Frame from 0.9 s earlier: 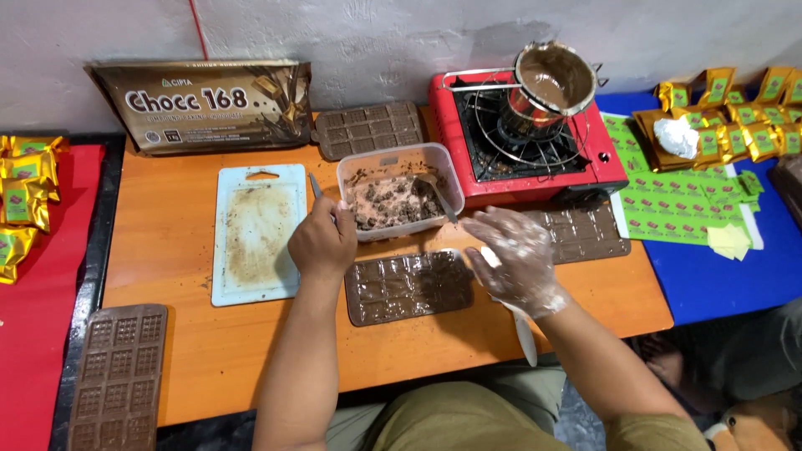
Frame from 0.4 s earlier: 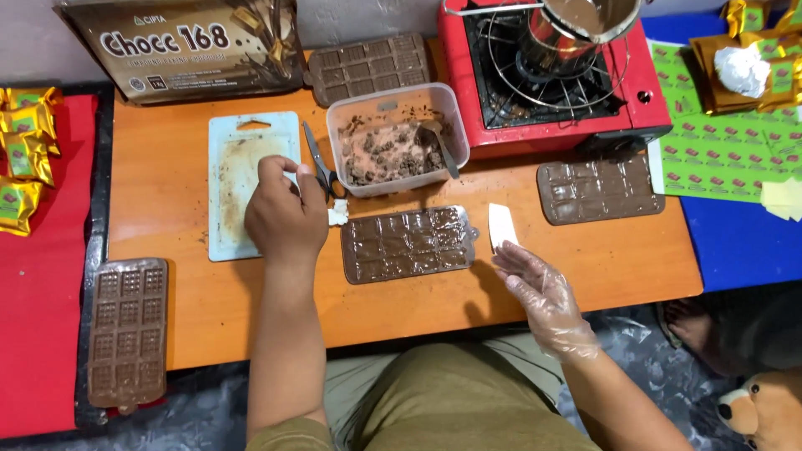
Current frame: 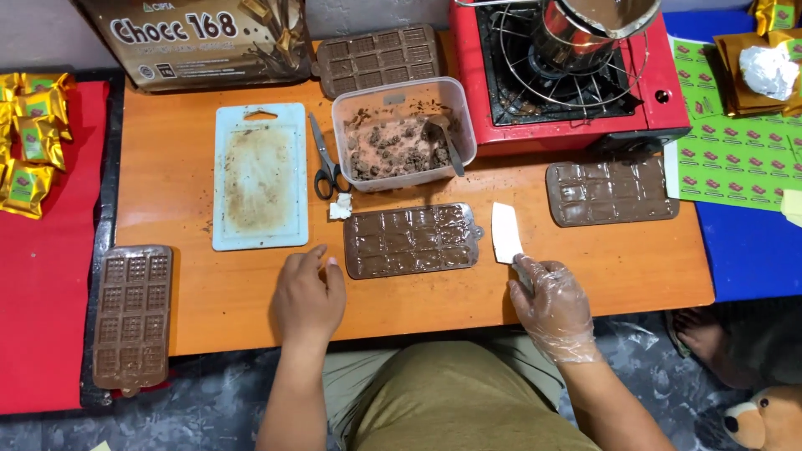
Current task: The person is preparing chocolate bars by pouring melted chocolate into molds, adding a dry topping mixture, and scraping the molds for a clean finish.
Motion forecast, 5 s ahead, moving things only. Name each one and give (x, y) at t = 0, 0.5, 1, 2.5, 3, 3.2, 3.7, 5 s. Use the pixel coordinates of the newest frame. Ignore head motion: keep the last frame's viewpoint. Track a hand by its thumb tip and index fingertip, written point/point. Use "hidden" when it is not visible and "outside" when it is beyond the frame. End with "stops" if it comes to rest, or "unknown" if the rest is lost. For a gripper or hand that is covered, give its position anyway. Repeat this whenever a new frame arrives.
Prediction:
chocolate-filled silicone mold: (411, 241) (412, 239) (410, 241) (483, 274) (616, 260) (622, 252) (632, 243) (623, 246)
left hand: (327, 262)/(323, 250) (341, 257)/(339, 243) (337, 255)/(330, 236) (413, 287)/(402, 256) (557, 272)/(553, 241) (572, 261)/(565, 232) (568, 251)/(564, 225) (461, 258)/(468, 233)
right hand: (513, 283)/(521, 261) (493, 251)/(495, 233) (478, 251)/(472, 228) (561, 269)/(560, 254) (671, 263)/(672, 248) (683, 254)/(684, 244) (690, 249)/(689, 240) (569, 254)/(562, 242)

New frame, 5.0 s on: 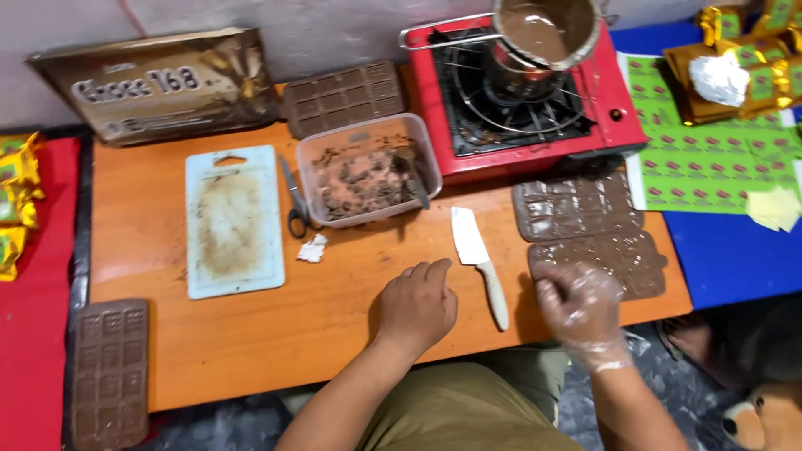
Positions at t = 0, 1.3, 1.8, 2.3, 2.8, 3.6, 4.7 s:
left hand: (440, 290)/(446, 264) (316, 228)/(311, 199) (369, 309)/(357, 280) (357, 319)/(345, 302) (358, 320)/(348, 306) (360, 314)/(348, 298) (364, 319)/(350, 297)
right hand: (545, 280)/(537, 267) (471, 285)/(477, 291) (546, 213)/(543, 197) (598, 170)/(624, 186) (597, 166)/(631, 189) (608, 161)/(625, 190) (562, 202)/(587, 180)

